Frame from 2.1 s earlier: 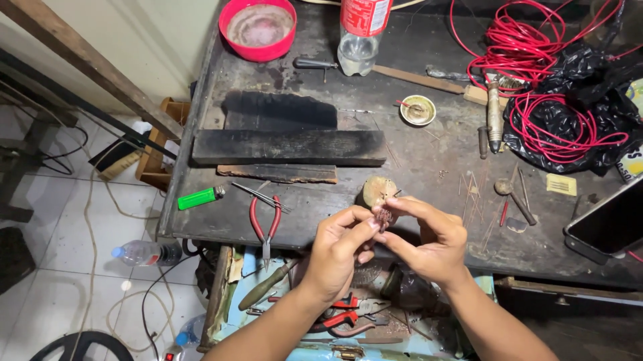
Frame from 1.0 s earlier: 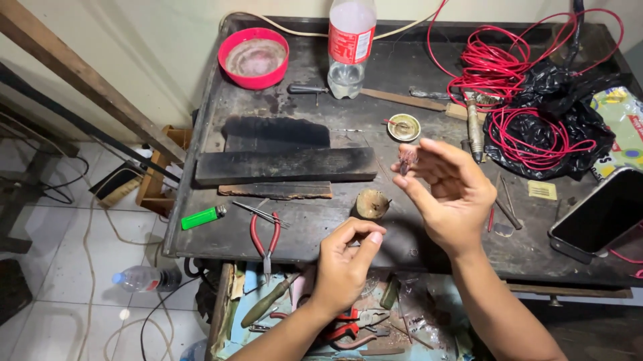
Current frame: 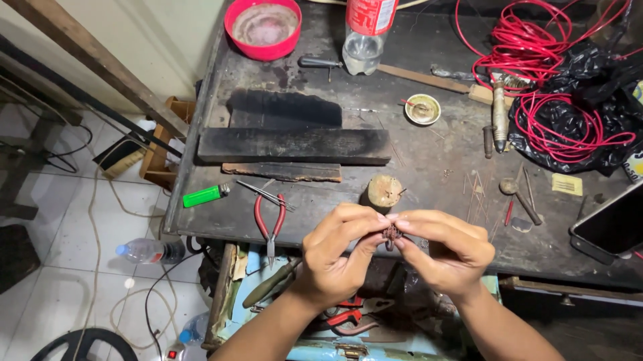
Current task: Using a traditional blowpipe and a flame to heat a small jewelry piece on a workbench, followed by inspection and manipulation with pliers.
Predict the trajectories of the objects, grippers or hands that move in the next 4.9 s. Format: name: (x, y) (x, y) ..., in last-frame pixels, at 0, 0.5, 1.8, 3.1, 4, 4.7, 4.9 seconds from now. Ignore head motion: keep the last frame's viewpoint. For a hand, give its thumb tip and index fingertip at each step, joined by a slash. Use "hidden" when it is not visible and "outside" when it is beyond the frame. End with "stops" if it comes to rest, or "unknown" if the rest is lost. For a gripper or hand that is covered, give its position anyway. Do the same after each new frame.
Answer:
small copper jewelry piece: (391, 233) (394, 243) (389, 229) (398, 209) (386, 209) (392, 212) (391, 219)
left hand: (380, 233)/(385, 220) (383, 238)/(390, 227) (383, 229)/(389, 218) (398, 237)/(381, 222) (378, 218)/(376, 220) (384, 224)/(381, 204) (378, 222)/(384, 213)
right hand: (396, 235)/(401, 225) (398, 241)/(403, 233) (393, 233)/(398, 226) (406, 209)/(411, 206) (382, 232)/(397, 200) (401, 218)/(401, 207) (396, 224)/(399, 213)

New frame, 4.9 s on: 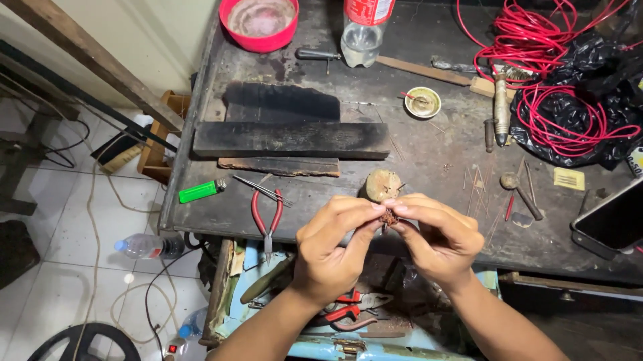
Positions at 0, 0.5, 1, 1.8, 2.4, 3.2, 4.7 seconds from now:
small copper jewelry piece: (389, 218) (391, 228) (389, 229) (438, 169) (423, 218) hidden (444, 220)
red and black combination pliers: (355, 304) (355, 304) (355, 304) (355, 304) (355, 304) (329, 289) (329, 292)
left hand: (376, 220)/(382, 212) (379, 224)/(386, 217) (375, 220)/(385, 220) (299, 307)/(301, 301) (284, 276)/(284, 271) (314, 306)/(319, 303) (285, 310)/(279, 309)
right hand: (394, 222)/(398, 211) (397, 228)/(399, 218) (393, 226)/(396, 218) (440, 173)/(455, 158) (422, 215)/(425, 214) (434, 213)/(440, 231) (430, 215)/(430, 203)

